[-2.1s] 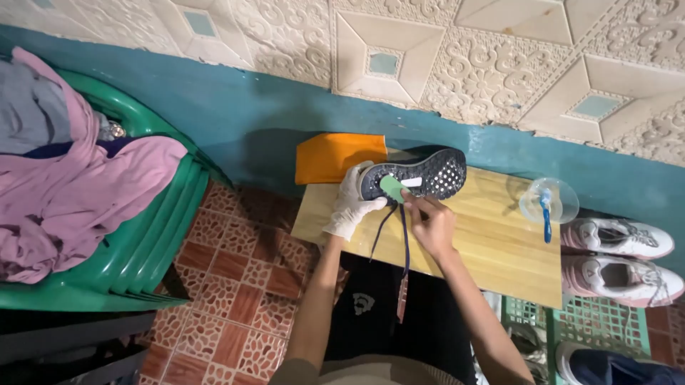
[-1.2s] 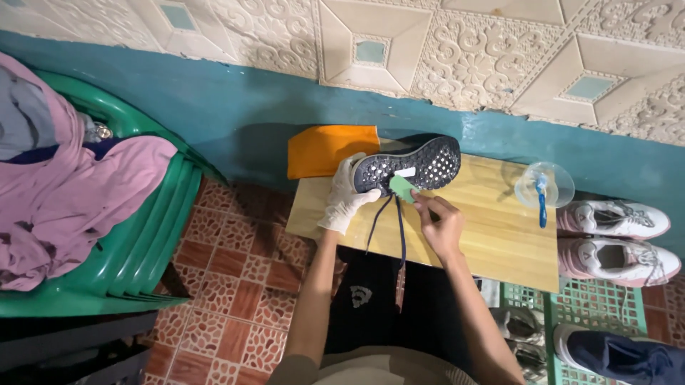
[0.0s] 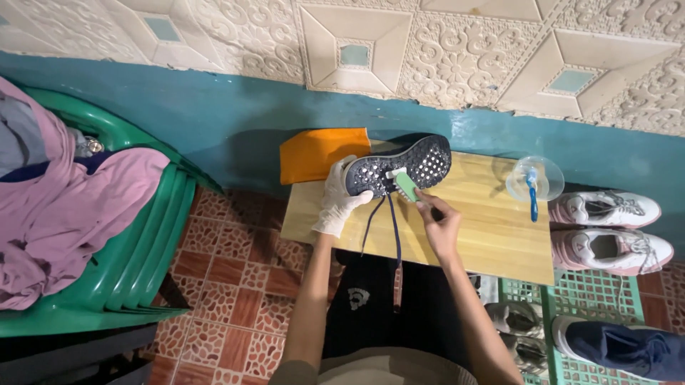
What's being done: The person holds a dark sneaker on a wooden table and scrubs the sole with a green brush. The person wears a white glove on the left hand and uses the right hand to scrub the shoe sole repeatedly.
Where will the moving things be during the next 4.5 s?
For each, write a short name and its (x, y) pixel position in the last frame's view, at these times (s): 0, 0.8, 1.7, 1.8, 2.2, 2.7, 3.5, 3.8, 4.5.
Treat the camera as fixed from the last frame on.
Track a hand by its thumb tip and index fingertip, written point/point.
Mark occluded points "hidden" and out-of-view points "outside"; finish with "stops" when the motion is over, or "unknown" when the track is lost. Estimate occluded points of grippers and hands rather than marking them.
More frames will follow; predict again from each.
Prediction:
green scrub brush: (411, 190) (408, 196) (410, 190) (405, 190) (405, 190) (403, 189) (408, 188) (407, 188) (385, 188)
left hand: (372, 197)/(353, 158) (381, 214)/(358, 163) (380, 211)/(357, 163) stops
right hand: (417, 205)/(414, 194) (411, 210)/(411, 197) (415, 205)/(413, 193) (409, 204)/(408, 191) (409, 204)/(407, 192) (407, 203)/(404, 190) (413, 201)/(410, 187) (412, 202)/(410, 188) (392, 193)/(386, 187)

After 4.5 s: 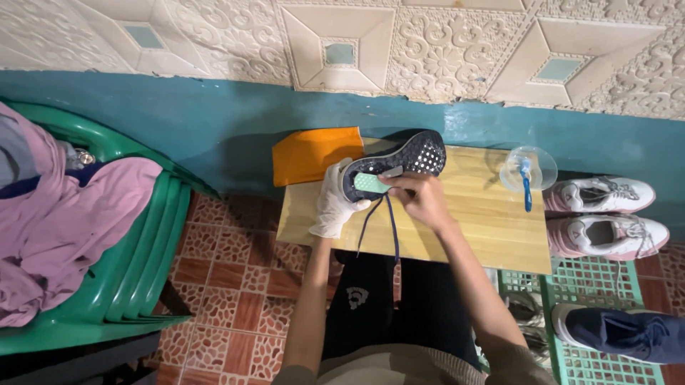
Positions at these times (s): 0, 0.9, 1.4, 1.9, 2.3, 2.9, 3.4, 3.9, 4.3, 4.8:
green scrub brush: (378, 185) (373, 179) (379, 167) (362, 184) (359, 180) (376, 175) (405, 166) (430, 163) (431, 179) (445, 175)
right hand: (385, 189)/(379, 184) (390, 184)/(379, 184) (391, 177)/(383, 172) (375, 190)/(369, 187) (373, 192)/(365, 186) (389, 185)/(381, 185) (407, 179)/(405, 166) (429, 178)/(431, 164) (433, 196)/(433, 181) (447, 190)/(446, 176)

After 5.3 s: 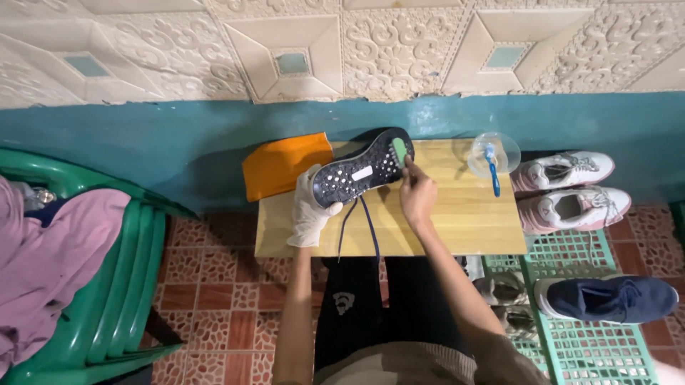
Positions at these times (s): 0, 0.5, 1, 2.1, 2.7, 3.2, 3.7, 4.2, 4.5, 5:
green scrub brush: (402, 157) (396, 148) (398, 160) (375, 172) (386, 165) (382, 167) (369, 175) (377, 171) (367, 174) (374, 168)
right hand: (402, 172)/(402, 158) (396, 164)/(395, 148) (395, 175)/(396, 160) (393, 175)/(380, 170) (403, 166)/(389, 164) (389, 170)/(385, 163) (373, 179)/(373, 167) (381, 177)/(380, 166) (369, 179)/(370, 167) (374, 174)/(377, 163)

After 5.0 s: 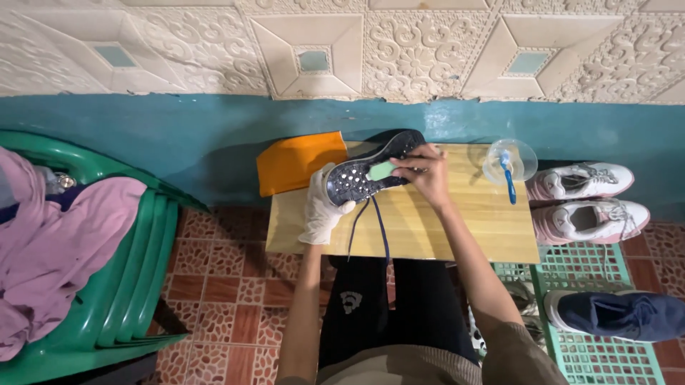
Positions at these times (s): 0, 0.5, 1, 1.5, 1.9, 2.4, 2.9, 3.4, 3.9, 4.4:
right hand: (390, 175)/(393, 164) (399, 168)/(402, 157) (396, 171)/(398, 159) (394, 172)/(397, 162) (404, 170)/(405, 157) (394, 177)/(394, 166) (397, 180)/(397, 166) (389, 176)/(392, 164) (385, 175)/(388, 160) (394, 168)/(397, 155)

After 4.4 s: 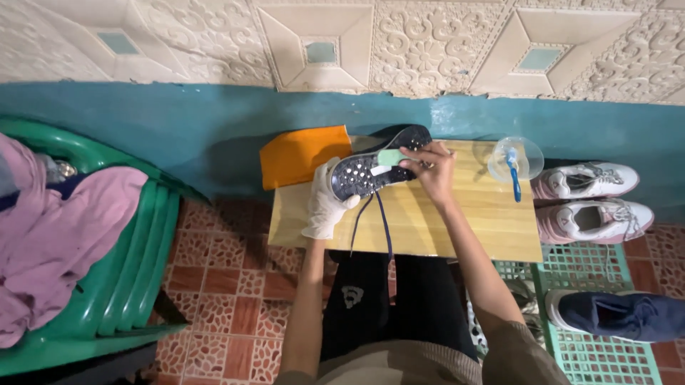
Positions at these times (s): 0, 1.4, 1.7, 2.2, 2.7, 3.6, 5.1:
green scrub brush: (397, 157) (409, 155) (381, 158) (371, 162) (380, 163) (394, 168) (404, 167)
right hand: (399, 164)/(403, 151) (410, 162)/(414, 149) (384, 163)/(385, 151) (374, 168)/(376, 157) (382, 170)/(384, 158) (395, 176)/(398, 164) (403, 174)/(406, 162)

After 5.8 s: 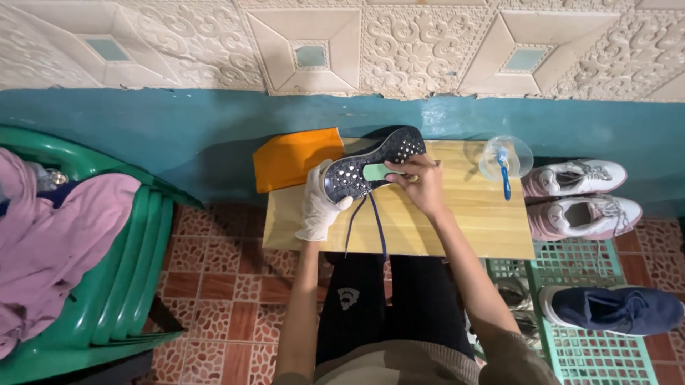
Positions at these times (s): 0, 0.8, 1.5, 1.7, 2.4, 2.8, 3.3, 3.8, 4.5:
green scrub brush: (383, 171) (385, 172) (396, 166) (386, 172) (384, 173) (382, 172) (387, 172) (399, 166) (387, 167)
right hand: (387, 179)/(388, 166) (387, 179)/(387, 169) (396, 173)/(399, 162) (388, 180)/(389, 168) (386, 180)/(388, 169) (384, 178)/(386, 167) (389, 180)/(391, 169) (401, 172)/(403, 161) (390, 175)/(392, 163)

